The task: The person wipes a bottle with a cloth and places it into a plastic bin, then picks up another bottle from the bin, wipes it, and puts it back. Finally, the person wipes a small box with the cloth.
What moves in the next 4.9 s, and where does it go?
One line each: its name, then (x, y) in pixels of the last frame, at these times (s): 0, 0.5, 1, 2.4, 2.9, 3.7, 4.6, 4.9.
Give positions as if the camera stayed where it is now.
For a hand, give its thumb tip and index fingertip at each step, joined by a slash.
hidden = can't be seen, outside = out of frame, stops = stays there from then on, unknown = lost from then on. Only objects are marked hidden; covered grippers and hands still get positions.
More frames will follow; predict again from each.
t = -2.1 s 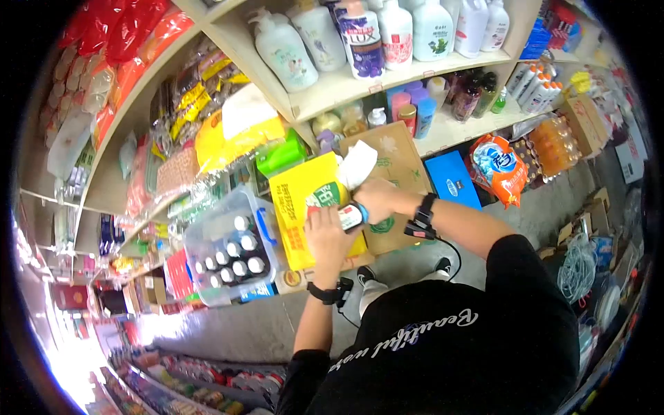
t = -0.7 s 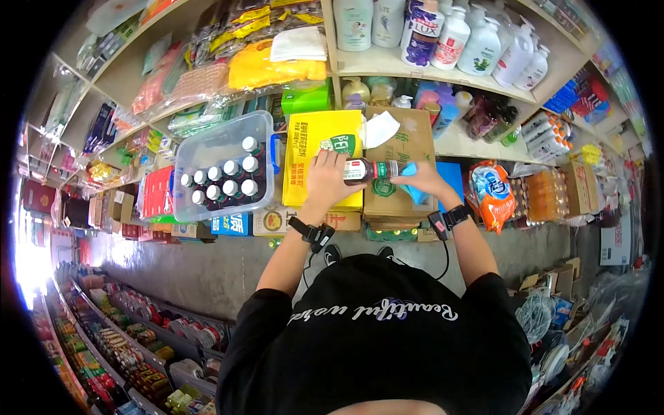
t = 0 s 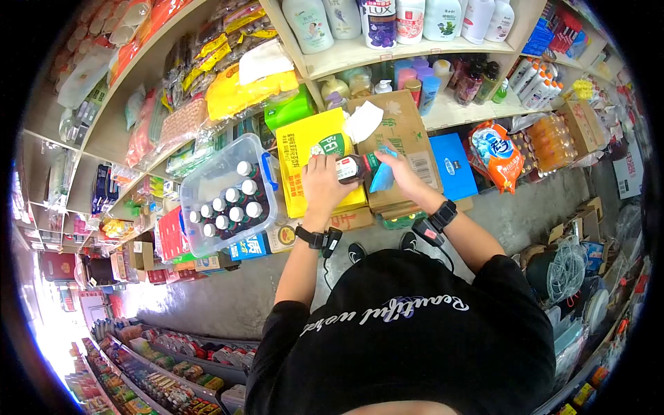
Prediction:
blue cloth: (382, 172) (417, 169) (404, 156) (370, 161) (370, 161) (370, 161) (372, 178) (372, 172)
right hand: (376, 151)/(381, 143) (431, 136)/(409, 141) (414, 134)/(400, 138) (584, 248)/(602, 225) (551, 226)/(559, 193) (461, 163)/(445, 125) (352, 151)/(364, 155) (346, 150)/(364, 155)

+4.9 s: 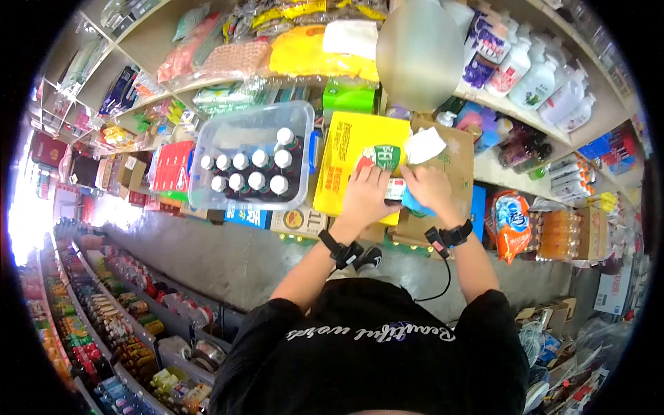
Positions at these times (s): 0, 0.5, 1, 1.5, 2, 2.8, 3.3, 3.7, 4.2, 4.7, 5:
dark drink bottle with white label: (395, 190) (391, 188) (390, 188) (390, 188) (394, 187) (378, 194) (396, 178) (398, 190) stops
blue cloth: (415, 200) (412, 201) (408, 200) (409, 198) (422, 190) (417, 232) (461, 185) (420, 172) (410, 183) stops
left hand: (399, 205)/(390, 173) (400, 204)/(388, 175) (402, 201)/(392, 176) (401, 203)/(391, 176) (400, 204)/(393, 176) (388, 210)/(364, 174) (391, 203)/(388, 155) (397, 203)/(406, 172) (396, 200)/(395, 170) stops
right hand: (402, 169)/(413, 180) (402, 167)/(411, 179) (403, 168)/(409, 179) (403, 167)/(411, 177) (437, 165)/(423, 168) (413, 203)/(415, 212) (481, 166)/(462, 157) (449, 152)/(426, 148) (413, 175)/(430, 159) (413, 182)/(422, 173) (413, 183)/(419, 176)

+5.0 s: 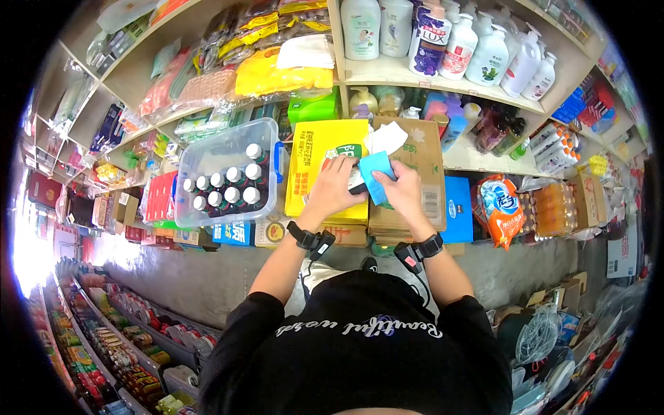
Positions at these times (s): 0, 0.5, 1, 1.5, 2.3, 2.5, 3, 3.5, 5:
dark drink bottle with white label: (358, 179) (362, 179) (361, 181) (362, 182) (348, 180) (341, 182) (332, 182) (342, 180) (338, 185)
blue cloth: (377, 174) (387, 179) (383, 181) (379, 175) (384, 178) (374, 177) (372, 156) (328, 185) (343, 180)
left hand: (364, 194)/(357, 160) (364, 195)/(360, 164) (363, 198)/(361, 170) (363, 197)/(360, 170) (337, 206)/(324, 178) (329, 205)/(317, 187) (325, 203)/(314, 186) (318, 204)/(309, 189) (319, 203)/(310, 188)
right hand: (375, 173)/(382, 167) (385, 176)/(391, 173) (378, 175)/(386, 170) (375, 170)/(393, 157) (382, 178)/(387, 162) (376, 179)/(380, 159) (367, 175)/(363, 152) (333, 200)/(317, 186) (343, 199)/(328, 180)

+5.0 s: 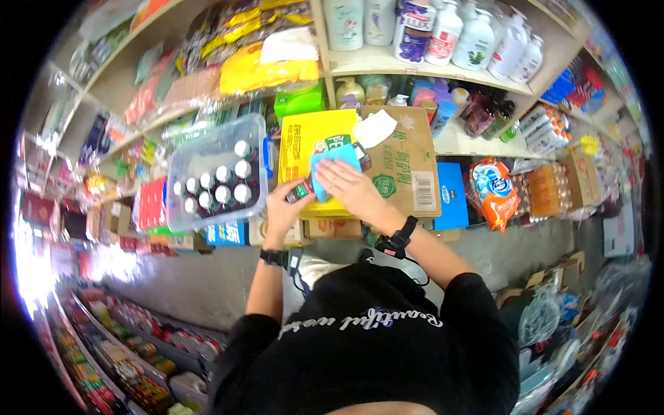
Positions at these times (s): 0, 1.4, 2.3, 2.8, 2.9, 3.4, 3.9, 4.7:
blue cloth: (334, 170) (351, 175) (363, 155) (348, 167) (347, 170) (332, 187) (405, 174) (352, 152)
right hand: (336, 190)/(320, 172) (354, 186)/(358, 171) (354, 166)/(357, 154) (338, 181)/(343, 168) (336, 186)/(340, 174) (327, 203)/(324, 192) (410, 166)/(405, 165) (346, 165)/(338, 147)

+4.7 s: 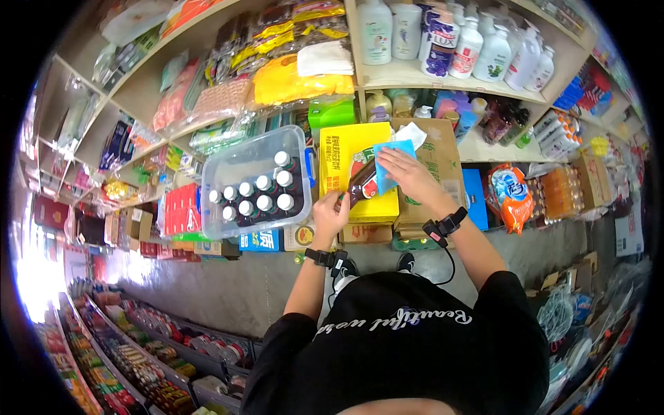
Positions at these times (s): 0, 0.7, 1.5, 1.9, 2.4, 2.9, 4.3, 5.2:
blue cloth: (392, 164) (378, 162) (382, 168) (392, 160) (417, 167) (415, 169) (365, 197) (390, 190)
right hand: (387, 176)/(380, 160) (351, 178)/(354, 173) (383, 149)/(386, 156) (381, 149)/(388, 161) (380, 152)/(387, 160) (379, 158)/(389, 154) (356, 191)/(364, 182) (377, 173)/(384, 172)

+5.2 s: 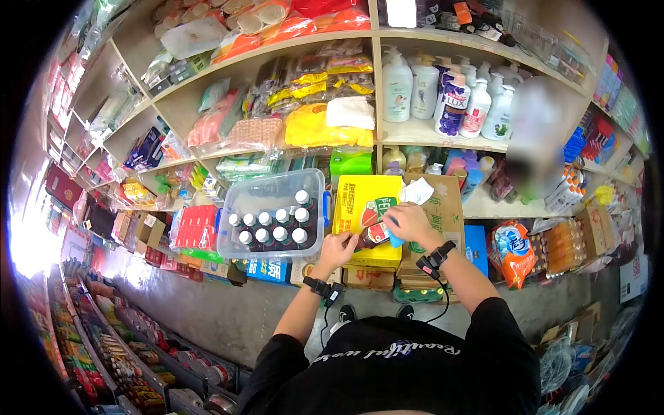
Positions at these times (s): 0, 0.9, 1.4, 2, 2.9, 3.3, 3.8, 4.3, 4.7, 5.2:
blue cloth: (395, 236) (364, 248) (395, 231) (370, 228) (399, 225) (394, 228) (400, 216) (386, 219) (384, 233) (387, 230)
right hand: (385, 219)/(391, 219) (359, 233)/(366, 231) (393, 213)/(396, 213) (371, 226)/(376, 223) (403, 213)/(405, 211) (397, 213)/(400, 213) (379, 224)/(387, 223) (361, 234)/(369, 231) (382, 221)/(387, 220) (385, 219)/(389, 218)

